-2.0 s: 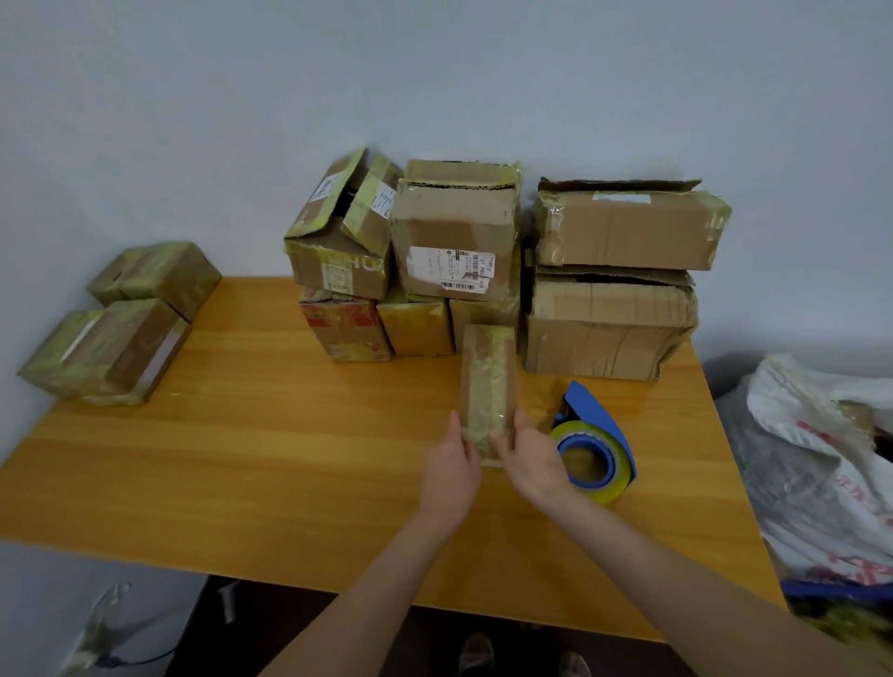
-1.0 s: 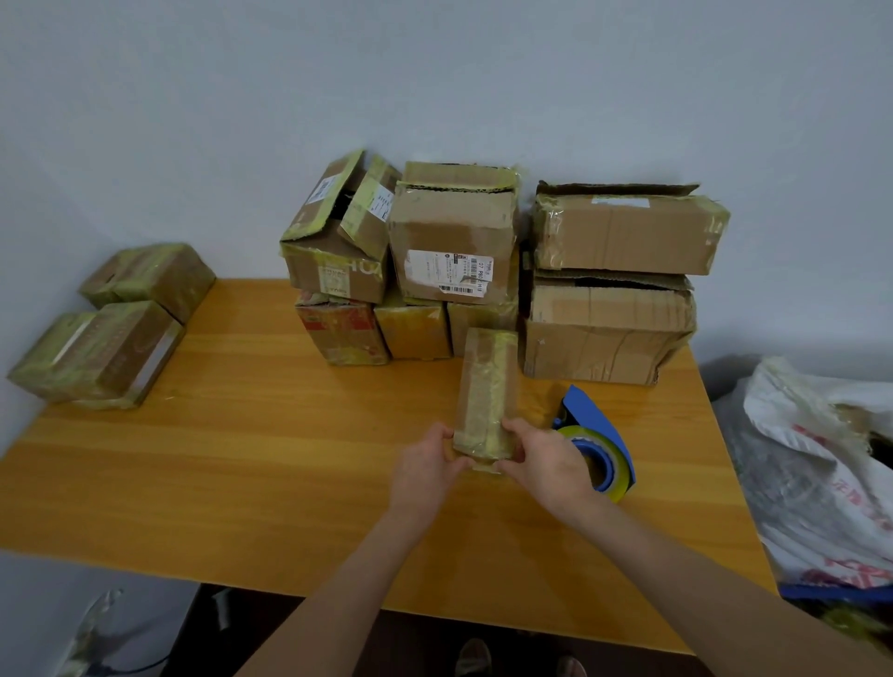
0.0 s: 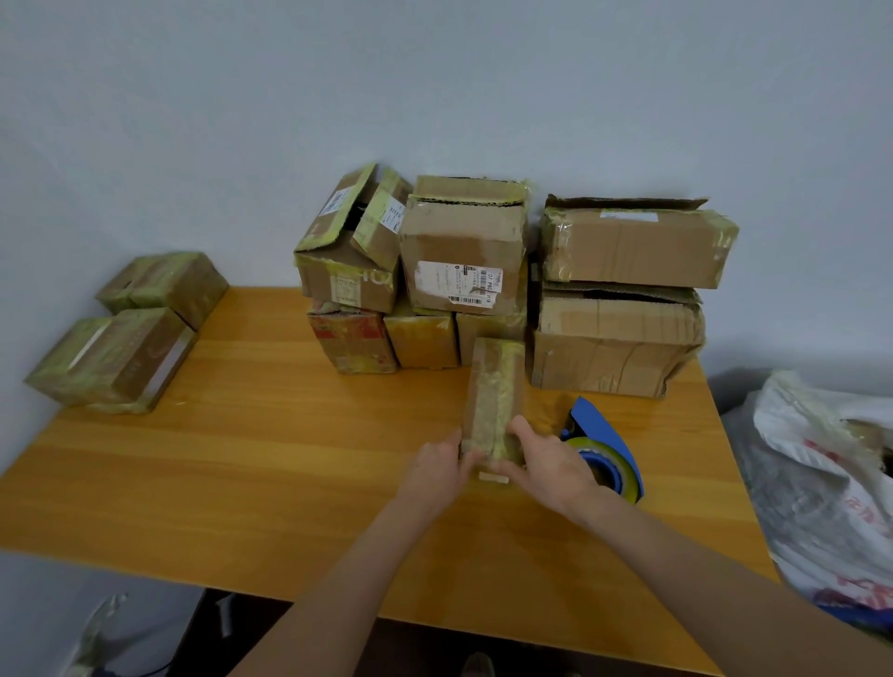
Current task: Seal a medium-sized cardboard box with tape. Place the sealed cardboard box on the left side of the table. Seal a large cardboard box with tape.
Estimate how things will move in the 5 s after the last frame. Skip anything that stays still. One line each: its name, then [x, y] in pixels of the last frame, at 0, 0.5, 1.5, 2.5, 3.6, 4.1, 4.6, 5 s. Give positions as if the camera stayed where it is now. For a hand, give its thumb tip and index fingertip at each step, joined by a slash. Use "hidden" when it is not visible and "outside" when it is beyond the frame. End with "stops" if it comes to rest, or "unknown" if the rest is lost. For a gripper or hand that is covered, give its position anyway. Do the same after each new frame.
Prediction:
narrow taped cardboard box: [495, 405] [498, 408] [255, 409] [206, 300] stops
cardboard box with yellow tape seam and barcode label: [354, 240] [354, 240] [354, 240] [354, 240] [354, 240] [366, 245] [354, 237] [327, 173]
left hand: [480, 444]/[463, 438] [468, 418]/[447, 405] [225, 439]/[223, 443] [154, 302]/[159, 290] [264, 245]/[267, 238] [303, 221]/[275, 222] [286, 236]/[286, 238] [279, 235]/[266, 221]
right hand: [487, 462]/[509, 435] [490, 442]/[542, 415] [253, 473]/[280, 427] [180, 316]/[203, 303] [262, 246]/[259, 222] [371, 266]/[402, 266] [354, 241]/[386, 251] [372, 221]/[392, 227]

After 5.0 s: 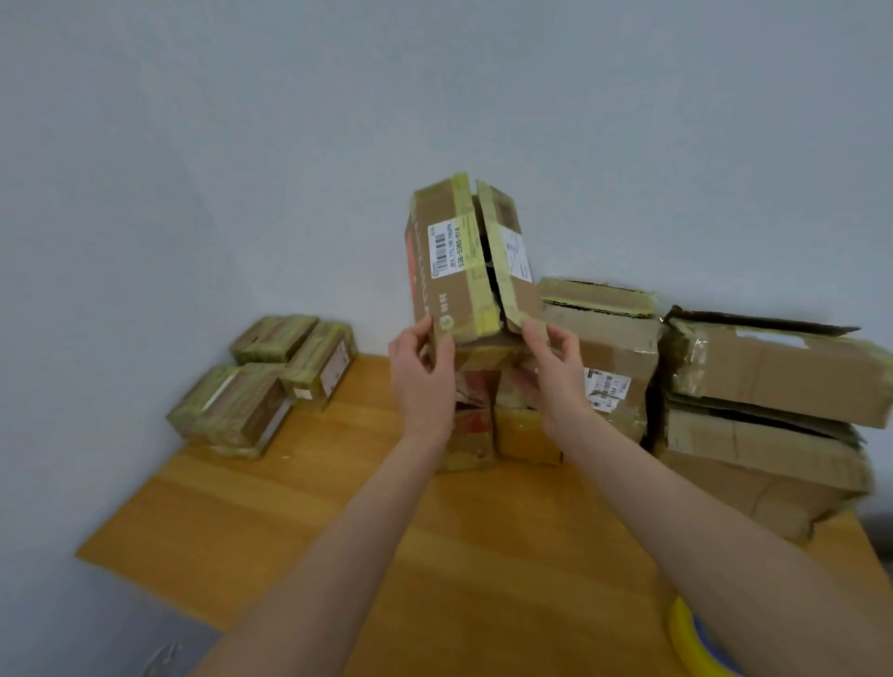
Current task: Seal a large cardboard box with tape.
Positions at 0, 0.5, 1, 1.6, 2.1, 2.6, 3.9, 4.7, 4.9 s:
cardboard box with yellow tape seam and barcode label: [472, 274] [452, 382] [475, 391] [561, 499] [584, 572] [620, 576] [633, 578] [658, 593] [658, 593]
blue tape dispenser with yellowish roll: [702, 642] [702, 642] [702, 642] [702, 642] [702, 642] [702, 642] [831, 637] [704, 550] [693, 547]
left hand: [444, 333]/[434, 319] [423, 396]/[406, 390] [423, 343]/[398, 344] [507, 455]/[472, 464] [526, 529]/[495, 524] [558, 525]/[529, 523] [632, 589]/[609, 538] [548, 534]/[548, 519] [574, 495]/[590, 542]
right hand: [524, 326]/[534, 330] [516, 381]/[542, 384] [532, 386]/[525, 409] [645, 487]/[644, 505] [666, 568]/[701, 598] [711, 553]/[723, 540] [822, 649]/[846, 641] [687, 575]/[670, 505] [684, 572]/[669, 504]

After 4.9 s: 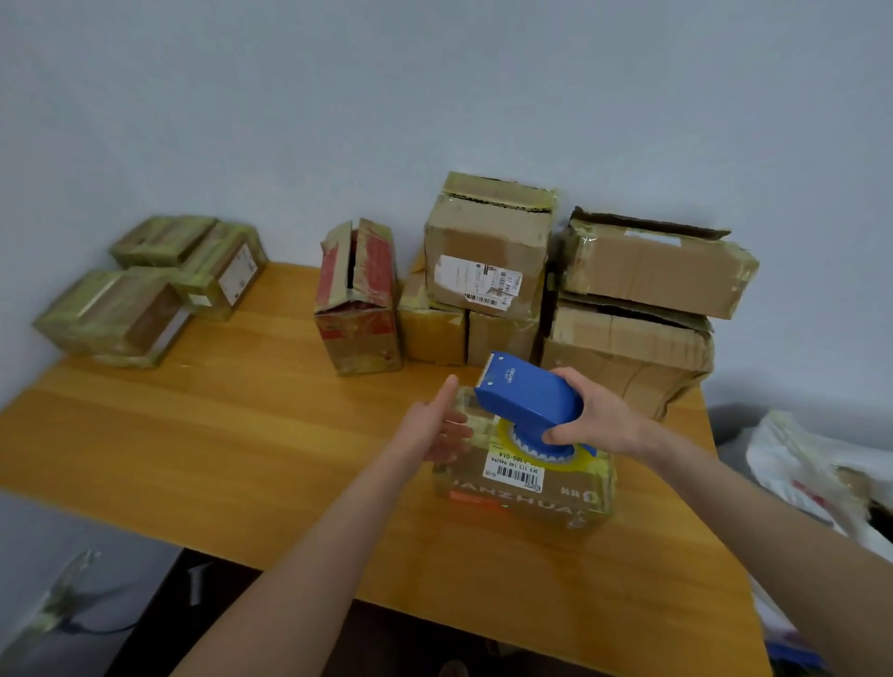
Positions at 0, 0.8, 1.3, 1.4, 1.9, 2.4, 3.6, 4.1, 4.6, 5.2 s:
cardboard box with yellow tape seam and barcode label: [525, 463] [525, 463] [525, 463] [525, 463] [527, 463] [527, 463] [506, 458] [501, 456] [492, 452] [486, 449]
blue tape dispenser with yellowish roll: [536, 408] [535, 410] [534, 420] [533, 418] [530, 418] [565, 432] [576, 442] [575, 440] [599, 454] [597, 457]
left hand: [456, 380]/[470, 422] [421, 394]/[423, 411] [437, 419]/[437, 436] [438, 425]/[427, 419] [503, 473]/[475, 415] [511, 466]/[482, 413] [499, 458]/[480, 408] [508, 460]/[495, 416] [502, 463]/[487, 413] [534, 475]/[517, 418]
right hand: [541, 439]/[538, 384] [536, 426]/[526, 371] [527, 430]/[524, 371] [527, 429]/[525, 370] [523, 432]/[535, 381] [563, 438]/[561, 388] [568, 452]/[562, 397] [573, 448]/[571, 396] [606, 478]/[606, 420] [605, 472]/[592, 414]

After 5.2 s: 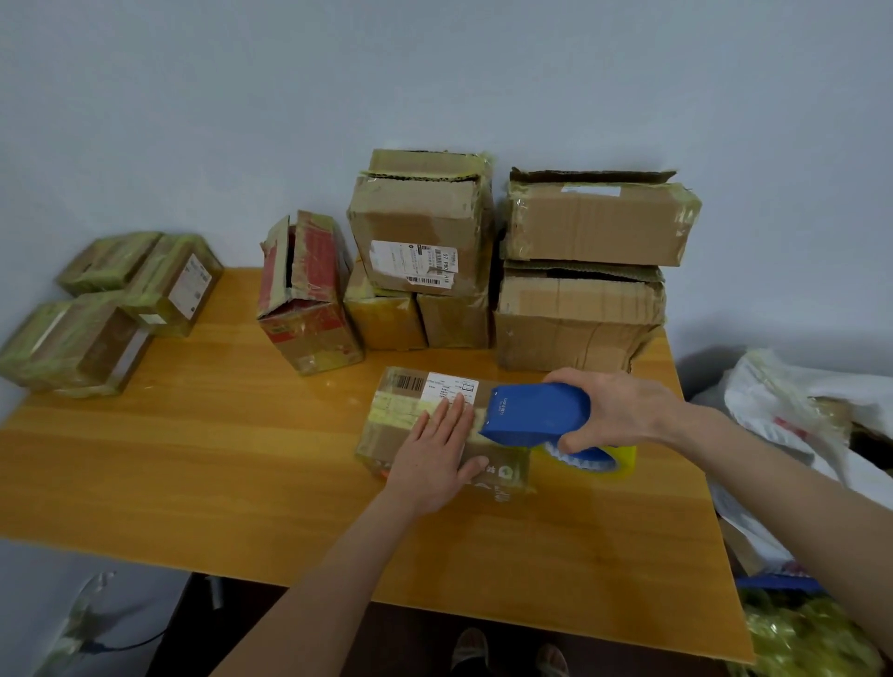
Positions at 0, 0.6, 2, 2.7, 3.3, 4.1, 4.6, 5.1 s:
cardboard box with yellow tape seam and barcode label: [444, 433] [446, 428] [461, 417] [455, 414] [459, 424] [438, 413] stops
blue tape dispenser with yellowish roll: [554, 426] [590, 449] [602, 470] [590, 408] [561, 393] [525, 390] [517, 421] [494, 419]
left hand: [489, 454]/[470, 398] [524, 477]/[493, 403] [530, 465]/[516, 408] [507, 466]/[492, 401] [460, 496]/[452, 417] [439, 375]/[467, 405] [438, 411]/[444, 419] [419, 411]/[424, 415]
right hand: [553, 442]/[539, 384] [585, 470]/[582, 413] [590, 478]/[580, 443] [584, 406]/[591, 374] [560, 401]/[574, 368] [547, 419]/[525, 361] [530, 449]/[515, 386] [493, 442]/[492, 383]

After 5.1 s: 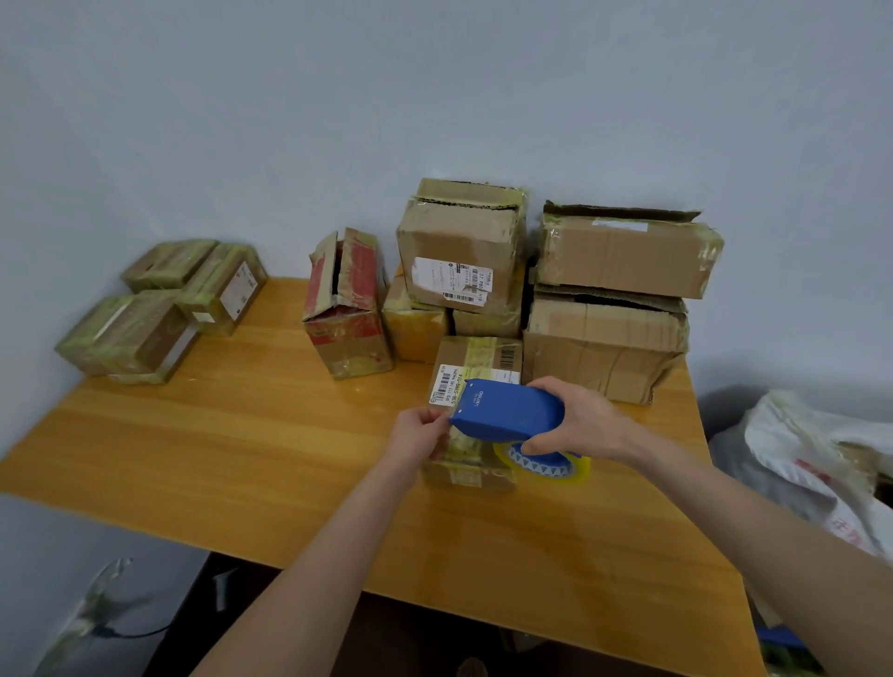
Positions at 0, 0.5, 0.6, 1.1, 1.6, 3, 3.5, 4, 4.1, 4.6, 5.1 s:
blue tape dispenser with yellowish roll: [520, 426] [561, 446] [571, 457] [589, 463] [574, 469] [622, 480] [584, 479] [597, 467] [590, 461] [569, 459] [568, 450]
left hand: [449, 415]/[453, 419] [383, 422]/[385, 434] [380, 432]/[381, 443] [390, 430]/[389, 442] [395, 441]/[394, 450] [486, 501]/[494, 432] [487, 503]/[496, 433] [484, 507]/[495, 434] [485, 506]/[496, 434] [486, 506]/[492, 433] [449, 449]/[415, 412]
right hand: [519, 447]/[520, 393] [569, 470]/[548, 406] [583, 483]/[562, 419] [602, 488]/[578, 423] [585, 493]/[566, 433] [632, 504]/[598, 434] [574, 498]/[547, 440] [573, 464]/[573, 431] [573, 450]/[581, 428] [585, 439]/[591, 445] [476, 452]/[516, 416]

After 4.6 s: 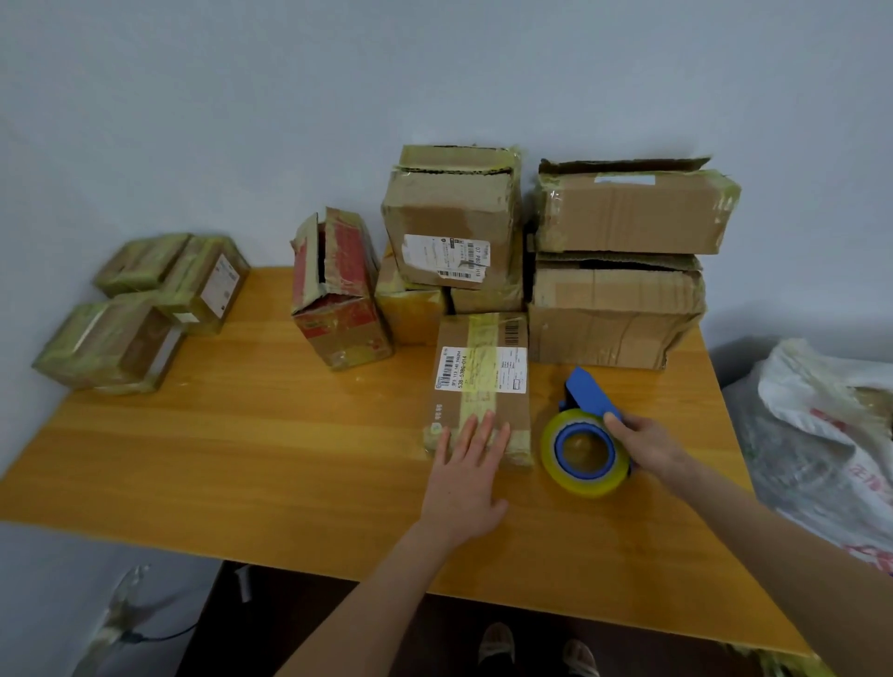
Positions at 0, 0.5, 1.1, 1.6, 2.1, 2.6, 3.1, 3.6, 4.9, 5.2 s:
cardboard box with yellow tape seam and barcode label: [480, 388] [478, 387] [478, 387] [477, 386] [477, 387] [475, 387] [443, 397] [445, 423] [465, 392] [464, 395]
blue tape dispenser with yellowish roll: [586, 436] [587, 428] [587, 428] [587, 428] [587, 428] [587, 428] [587, 428] [587, 428] [583, 434] [573, 367]
left hand: [503, 491]/[504, 416] [460, 436]/[420, 401] [436, 447]/[422, 434] [460, 453]/[427, 411] [431, 449]/[429, 428] [461, 421]/[436, 422] [458, 459]/[428, 387] [434, 448]/[403, 426] [469, 455]/[477, 399] [460, 355]/[463, 359]
right hand: [601, 412]/[606, 417] [488, 437]/[526, 395] [514, 451]/[527, 401] [484, 448]/[516, 413] [520, 456]/[517, 407] [495, 427]/[518, 407] [488, 409]/[476, 416] [473, 426]/[503, 413] [570, 424]/[592, 417] [583, 383]/[584, 339]

